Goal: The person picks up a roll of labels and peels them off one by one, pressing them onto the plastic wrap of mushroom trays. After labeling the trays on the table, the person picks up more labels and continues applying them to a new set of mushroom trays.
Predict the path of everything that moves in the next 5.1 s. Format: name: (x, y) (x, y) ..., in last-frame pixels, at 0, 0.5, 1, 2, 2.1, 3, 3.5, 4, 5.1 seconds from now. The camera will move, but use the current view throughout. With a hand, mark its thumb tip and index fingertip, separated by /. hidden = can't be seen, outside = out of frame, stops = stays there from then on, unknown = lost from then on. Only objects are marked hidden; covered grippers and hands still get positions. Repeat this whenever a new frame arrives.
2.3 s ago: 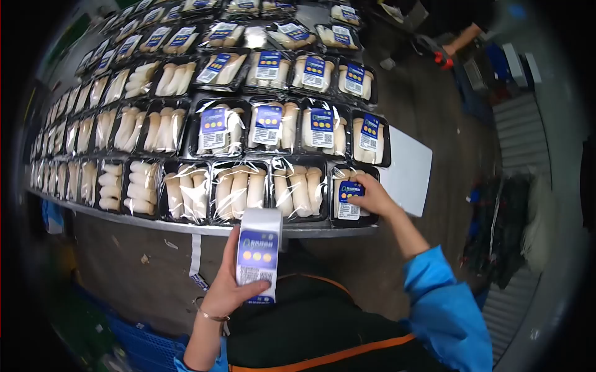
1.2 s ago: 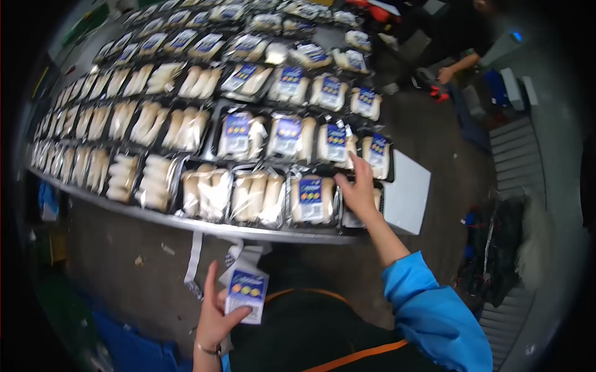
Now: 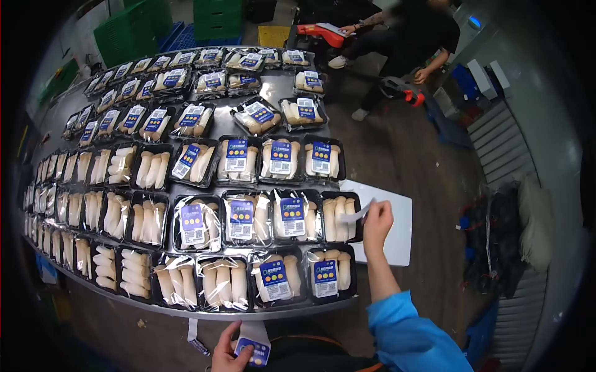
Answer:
strip of blue labels on white backing: (252, 347) (273, 334) (294, 347) (276, 336) (272, 330) (158, 349) (126, 363) (98, 327) (75, 305)
blue and white label: (357, 213) (332, 247) (295, 291) (337, 217) stops
blue and white label: hidden hidden hidden hidden hidden hidden (122, 364) (167, 283) (178, 282)
left hand: (251, 348)/(243, 329) (297, 332)/(298, 313) (299, 340)/(296, 305) (269, 336)/(269, 331) (261, 330)/(265, 327) (158, 359)/(153, 342) (122, 359)/(121, 349) (96, 336)/(90, 311) (72, 307)/(77, 308)
right hand: (372, 203)/(371, 210) (285, 322)/(291, 316) (290, 313)/(293, 303) (348, 216)/(358, 202) (338, 222)/(340, 214) (223, 289)/(222, 279) (121, 368)/(108, 350) (163, 283)/(161, 268) (125, 298)/(115, 272)

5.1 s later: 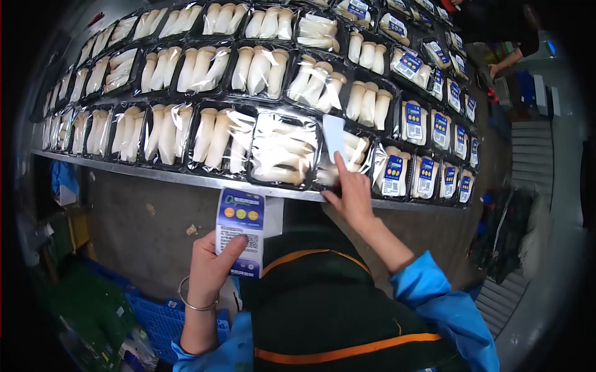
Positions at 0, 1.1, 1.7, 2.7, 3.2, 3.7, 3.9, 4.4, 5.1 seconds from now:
strip of blue labels on white backing: (240, 231) (249, 170) hidden hidden (247, 188) (237, 201) (231, 208) (247, 310) (273, 239)
black tray of mushrooms: (343, 160) (355, 171) (362, 173) stops
black tray of mushrooms: (282, 149) (292, 155) (297, 135) stops
blue and white label: (333, 138) (406, 174) (424, 143) (357, 165) hidden hidden hidden (352, 166) (352, 166)
left hand: (242, 238)/(248, 234) (285, 125)/(272, 114) (275, 198)/(258, 178) (257, 264)/(249, 262) (257, 199)/(256, 205) unknown
right hand: (328, 194)/(338, 156) (378, 199)/(412, 178) (446, 149)/(445, 141) (350, 196)/(348, 185) (329, 260)/(332, 252) unknown

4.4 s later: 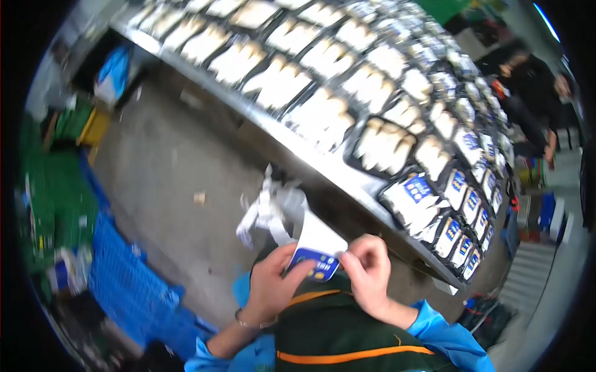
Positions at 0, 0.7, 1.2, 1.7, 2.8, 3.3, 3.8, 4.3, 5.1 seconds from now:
strip of blue labels on white backing: (315, 256) (381, 191) (379, 129) (470, 113) (418, 78) (420, 93) (361, 74) (382, 112) (324, 121)
blue and white label: hidden (485, 157) (434, 152) stops
blue and white label: hidden hidden hidden hidden (383, 123) (391, 140) (400, 114) stops
left hand: (311, 270)/(300, 241) (358, 206)/(351, 206) (358, 147)/(362, 117) (418, 146)/(413, 150) (381, 105)/(367, 69) (387, 127)/(380, 126) (356, 106)/(332, 67) (358, 123)/(361, 116) (293, 164)/(299, 123)
right hand: (336, 261)/(344, 255) (498, 158)/(499, 150) (439, 155)/(449, 140) (478, 109)/(477, 98) (424, 92)/(429, 83) (425, 102)/(421, 91) (407, 113)/(417, 96) (419, 142)/(416, 136) (376, 151)/(382, 131)

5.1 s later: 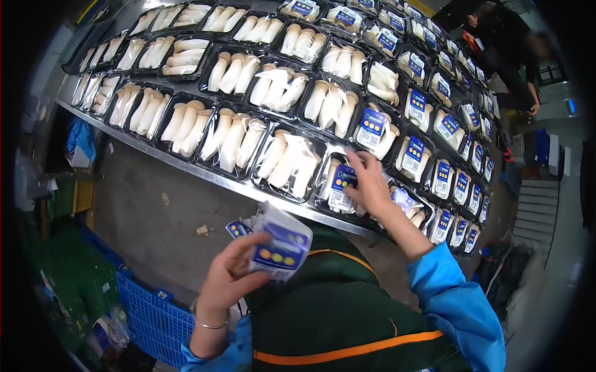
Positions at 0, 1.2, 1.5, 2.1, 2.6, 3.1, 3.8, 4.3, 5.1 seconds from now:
strip of blue labels on white backing: (279, 246) (186, 258) (218, 221) (101, 267) (127, 194) (161, 80) (326, 127) (251, 90) (241, 83)
black tray of mushrooms: (384, 83) (384, 83) (384, 83) (384, 83) (385, 87) (400, 73) (405, 95) stops
blue and white label: hidden hidden hidden hidden hidden hidden (341, 107) (401, 95) (402, 94)
left hand: (267, 275)/(260, 232) (203, 278)/(173, 222) (211, 233)/(211, 210) (79, 198)/(74, 187) unknown
right hand: (349, 187)/(352, 164) (285, 156)/(287, 137) (277, 181)/(274, 159) (330, 105)/(335, 85) (404, 93)/(407, 94) (424, 66)/(428, 67) (371, 85)/(364, 72) (405, 93)/(414, 81) (351, 49)/(351, 37)

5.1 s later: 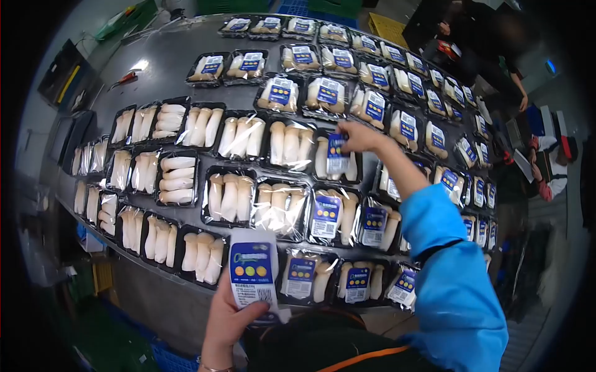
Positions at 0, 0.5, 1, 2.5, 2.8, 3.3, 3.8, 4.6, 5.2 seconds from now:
strip of blue labels on white backing: (253, 274) (254, 299) (212, 274) (201, 339) (183, 321) (156, 328) (112, 257) (143, 246) (119, 243)
blue and white label: hidden hidden hidden (205, 340) (212, 205) (224, 194) stops
blue and white label: hidden hidden hidden hidden hidden hidden hidden (146, 140) (196, 126)
left hand: (268, 303)/(254, 272) (245, 296)/(241, 277) (225, 308)/(209, 274) (202, 331)/(203, 323) (192, 342)/(190, 322) (149, 325)/(147, 313) (117, 289)/(108, 248) (139, 257)/(146, 255) (116, 250)/(116, 238)
right hand: (342, 150)/(339, 133) (302, 209)/(299, 200) (286, 141)/(285, 121) (200, 333)/(187, 320) (215, 198)/(213, 187) (170, 265)/(166, 248) (230, 130)/(229, 120) (145, 132)/(149, 126) (125, 188)/(129, 177)

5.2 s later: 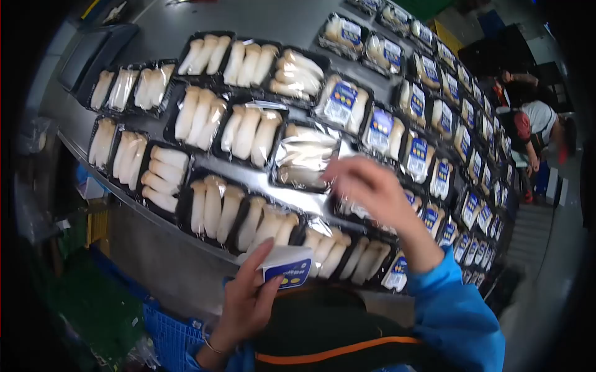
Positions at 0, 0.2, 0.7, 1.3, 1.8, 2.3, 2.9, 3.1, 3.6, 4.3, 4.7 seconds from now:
strip of blue labels on white backing: (286, 268) (313, 314) (276, 322) (276, 320) (286, 342) (202, 344) (175, 329) (186, 294) (112, 248) (143, 241) (116, 222)
blue and white label: hidden (314, 314) (360, 270) (367, 263) (367, 261) (367, 261) (367, 261) (367, 261) (367, 261) (367, 261) hidden
blue and white label: hidden hidden hidden hidden (283, 338) (317, 252) stops
blue and white label: hidden hidden hidden hidden hidden hidden (177, 332) (193, 268) (248, 231) hidden hidden
blue and white label: hidden hidden hidden hidden hidden hidden hidden hidden hidden (128, 233) (239, 125)
left hand: (279, 278)/(276, 260) (312, 302)/(308, 297) (291, 338)/(267, 284) (267, 322)/(266, 312) (269, 329)/(267, 317) (220, 368)/(179, 316) (179, 323)/(180, 313) (173, 301)/(177, 300) (112, 273)/(107, 220) (152, 246)/(148, 246) (113, 239)/(104, 185)
right hand: (336, 191)/(327, 168) (338, 297)/(330, 289) (366, 265)/(370, 258) (374, 262)/(381, 252) (306, 362)/(302, 349) (325, 252)/(328, 240) (184, 337)/(172, 322) (199, 271)/(202, 259) (245, 245)/(254, 223) (153, 220)/(147, 202) (242, 124)/(244, 104)

